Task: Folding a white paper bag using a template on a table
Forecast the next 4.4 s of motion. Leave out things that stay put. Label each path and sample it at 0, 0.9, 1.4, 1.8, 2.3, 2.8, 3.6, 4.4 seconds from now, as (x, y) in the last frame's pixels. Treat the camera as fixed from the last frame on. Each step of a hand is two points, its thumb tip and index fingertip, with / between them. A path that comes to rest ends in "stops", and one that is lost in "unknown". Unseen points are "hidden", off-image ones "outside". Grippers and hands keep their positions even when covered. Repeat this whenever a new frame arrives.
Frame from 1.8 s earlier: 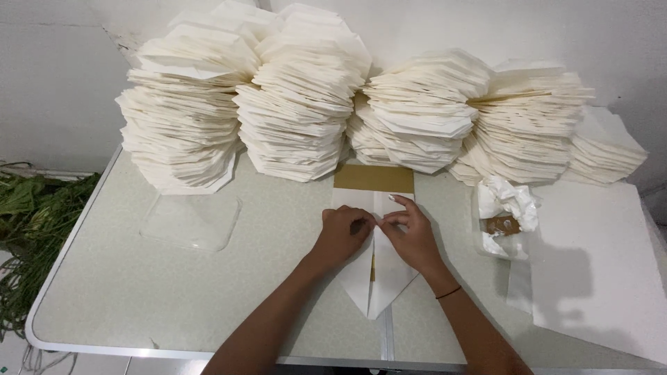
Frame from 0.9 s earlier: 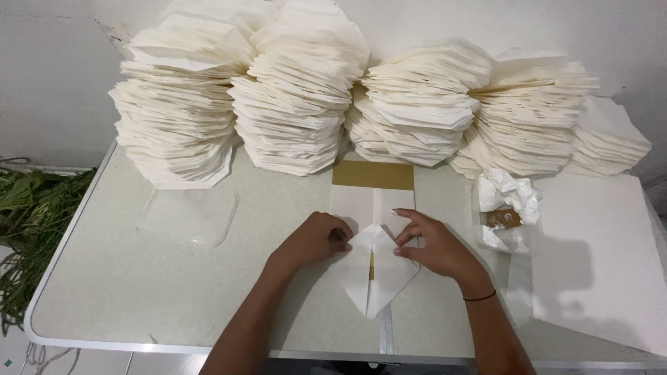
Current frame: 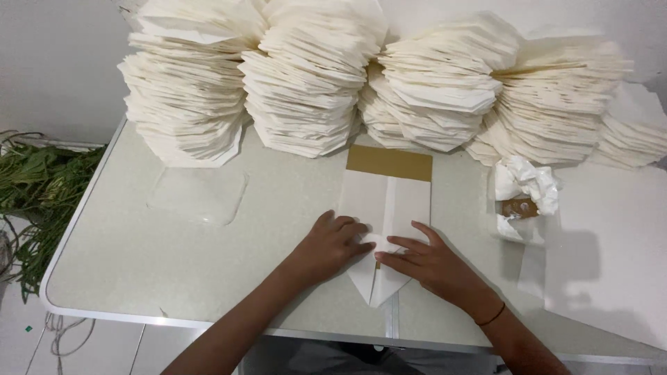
white paper bag: (385, 227) (383, 229) (385, 226) (385, 226) (383, 226) (379, 230) (375, 270) (378, 269)
mustard-yellow cardboard template: (390, 164) (388, 165) (393, 165) (393, 166) (393, 166) (377, 165) (373, 197) (378, 198)
left hand: (361, 253)/(368, 247) (360, 236)/(365, 237) (357, 240)/(363, 240) (357, 250)/(365, 244) (356, 250)/(366, 245) (355, 266)/(366, 250) (359, 347)/(371, 299) (360, 318)/(372, 302)
right hand: (402, 262)/(375, 257) (401, 245)/(399, 219) (397, 263)/(378, 257) (383, 280)/(378, 260) (385, 290)/(380, 265) (398, 293)/(387, 254) (395, 355)/(390, 299) (391, 324)/(396, 302)

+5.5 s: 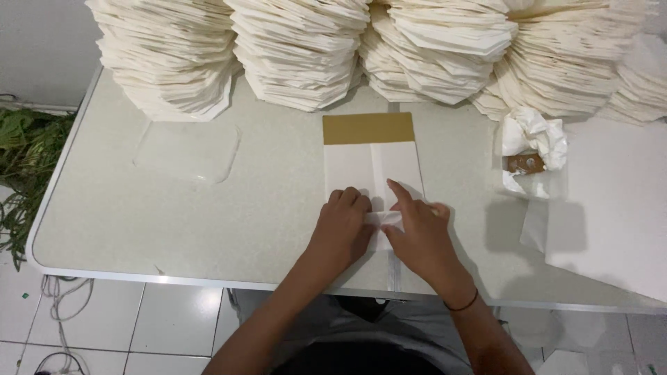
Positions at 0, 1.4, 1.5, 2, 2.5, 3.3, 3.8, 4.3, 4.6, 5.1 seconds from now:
white paper bag: (375, 196) (404, 165) (410, 132) (396, 78) (397, 82) (388, 81) (393, 85) (383, 75) (388, 80) (386, 85)
mustard-yellow cardboard template: (369, 129) (408, 59) (418, 7) outside outside outside outside outside outside outside
left hand: (371, 228)/(367, 214) (358, 226)/(347, 172) (377, 214)/(358, 156) (364, 148)/(350, 94) (366, 154)/(351, 102) (386, 147)/(351, 102) (384, 139)/(354, 106) (373, 129)/(348, 96) stops
right hand: (386, 227)/(391, 183) (452, 221)/(495, 183) (457, 188)/(511, 146) (444, 120)/(483, 86) (417, 138)/(484, 99) (386, 145)/(443, 90) (393, 146)/(457, 94) (431, 125)/(486, 90) (444, 117)/(497, 90) (422, 126)/(467, 96)

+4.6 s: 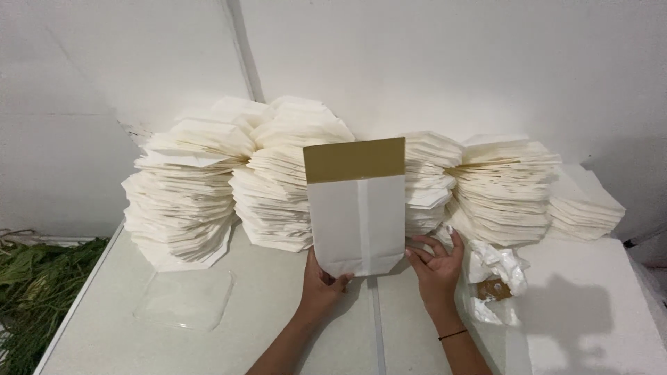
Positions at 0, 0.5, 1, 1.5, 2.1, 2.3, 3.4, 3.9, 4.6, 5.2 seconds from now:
white paper bag: (359, 227) (359, 229) (356, 228) (353, 223) (359, 218) (355, 217) (367, 242) (444, 243) (426, 182) (401, 122)
mustard-yellow cardboard template: (354, 160) (359, 163) (353, 162) (342, 158) (333, 160) (324, 160) (300, 234) (325, 237) (357, 317) (355, 294)
left hand: (353, 272)/(329, 242) (350, 273)/(327, 242) (348, 270)/(329, 245) (350, 269)/(334, 244) (342, 264)/(346, 259) (341, 265)/(344, 264) (301, 246)/(301, 246) (284, 243)/(281, 241) (344, 271)/(337, 249) (358, 199)/(351, 197)
right hand: (409, 253)/(449, 229) (393, 260)/(427, 231) (399, 255)/(421, 235) (378, 272)/(418, 242) (382, 267)/(414, 233) (380, 266)/(403, 237) (419, 253)/(447, 232) (499, 248)/(531, 241) (403, 249)/(412, 224) (371, 206)/(388, 177)

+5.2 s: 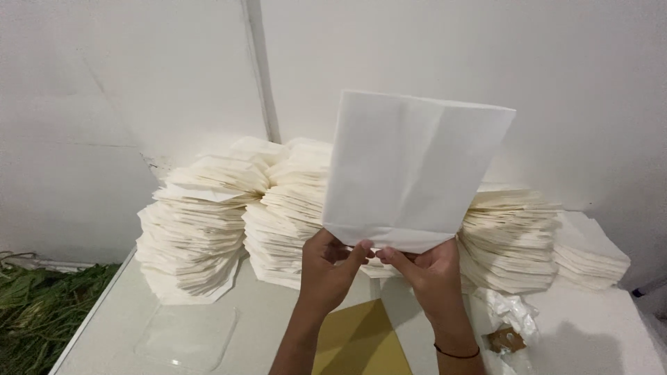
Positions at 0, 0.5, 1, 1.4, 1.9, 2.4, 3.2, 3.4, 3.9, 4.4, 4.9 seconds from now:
white paper bag: (413, 172) (414, 168) (405, 163) (408, 157) (405, 158) (402, 164) (387, 161) (398, 167) (404, 183) (430, 206) (410, 262)
left hand: (370, 242)/(363, 240) (384, 242)/(364, 223) (376, 237)/(353, 215) (387, 241)/(355, 208) (376, 239)/(343, 208) (386, 241)/(352, 215) (388, 244)/(357, 219) (394, 242)/(370, 224) (407, 260)/(393, 237) (415, 279)/(400, 254) (365, 243)/(365, 246)
right hand: (383, 250)/(399, 222) (382, 245)/(399, 230) (402, 250)/(428, 212) (390, 246)/(418, 211) (413, 238)/(443, 209) (388, 243)/(408, 218) (389, 241)/(409, 209) (389, 241)/(401, 213) (443, 222)/(459, 207) (499, 222)/(508, 219) (577, 245)/(627, 247)

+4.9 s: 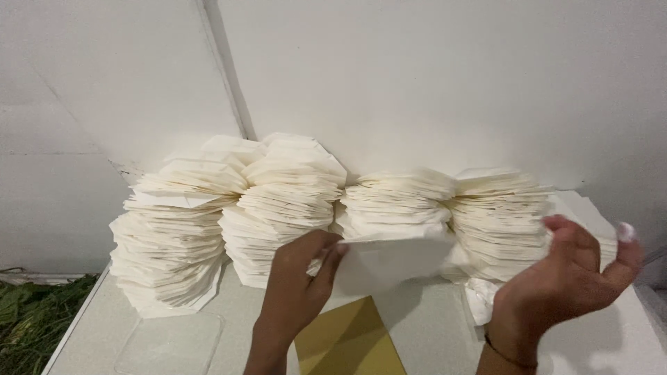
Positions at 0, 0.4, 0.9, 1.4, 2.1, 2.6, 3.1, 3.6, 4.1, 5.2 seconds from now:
white paper bag: (391, 262) (373, 275) (365, 277) (365, 283) (368, 290) (358, 281) (358, 291) (360, 290) (332, 281) (363, 307)
left hand: (342, 246)/(342, 248) (362, 259)/(364, 264) (341, 255)/(342, 255) (324, 245)/(330, 235) (351, 263)/(358, 262) (328, 252)/(335, 254) (340, 252)/(340, 257) (345, 260)/(347, 263) (288, 237)/(291, 241) (350, 264)/(348, 270)
right hand: (569, 231)/(622, 232) (378, 267)/(406, 222) (387, 262)/(426, 216) (393, 258)/(432, 214) (380, 262)/(401, 227) (374, 260)/(393, 226) (369, 265)/(397, 221) (366, 265)/(392, 228) (381, 260)/(387, 226) (372, 262)/(396, 208)

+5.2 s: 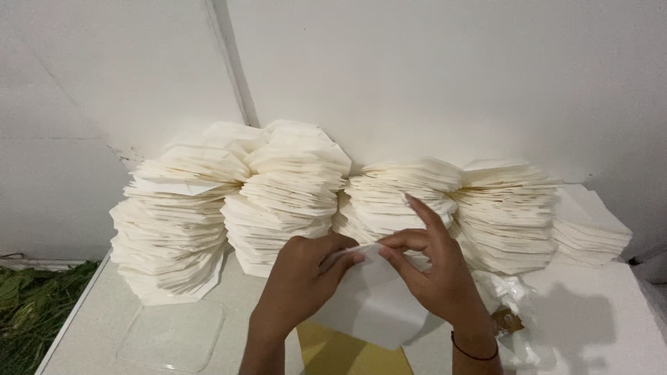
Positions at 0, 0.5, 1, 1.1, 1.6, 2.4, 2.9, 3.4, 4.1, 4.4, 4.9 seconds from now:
white paper bag: (370, 297) (372, 302) (373, 292) (369, 290) (333, 263) (376, 280) (382, 278) (374, 285) (379, 270) stops
left hand: (358, 253)/(355, 259) (355, 251)/(353, 253) (362, 252)/(364, 259) (347, 242)/(349, 243) (274, 222)/(279, 221) (350, 247)/(356, 227) (344, 242)/(342, 227) (369, 251)/(369, 238) (364, 247)/(361, 237) (360, 247)/(358, 236) (367, 251)/(362, 235)
right hand: (380, 252)/(405, 197) (375, 255)/(398, 206) (378, 253)/(402, 207) (383, 251)/(410, 207) (436, 226)/(470, 189) (400, 246)/(402, 235) (417, 234)/(463, 199) (382, 255)/(382, 245) (392, 249)/(427, 210) (405, 240)/(411, 232) (395, 247)/(425, 213)

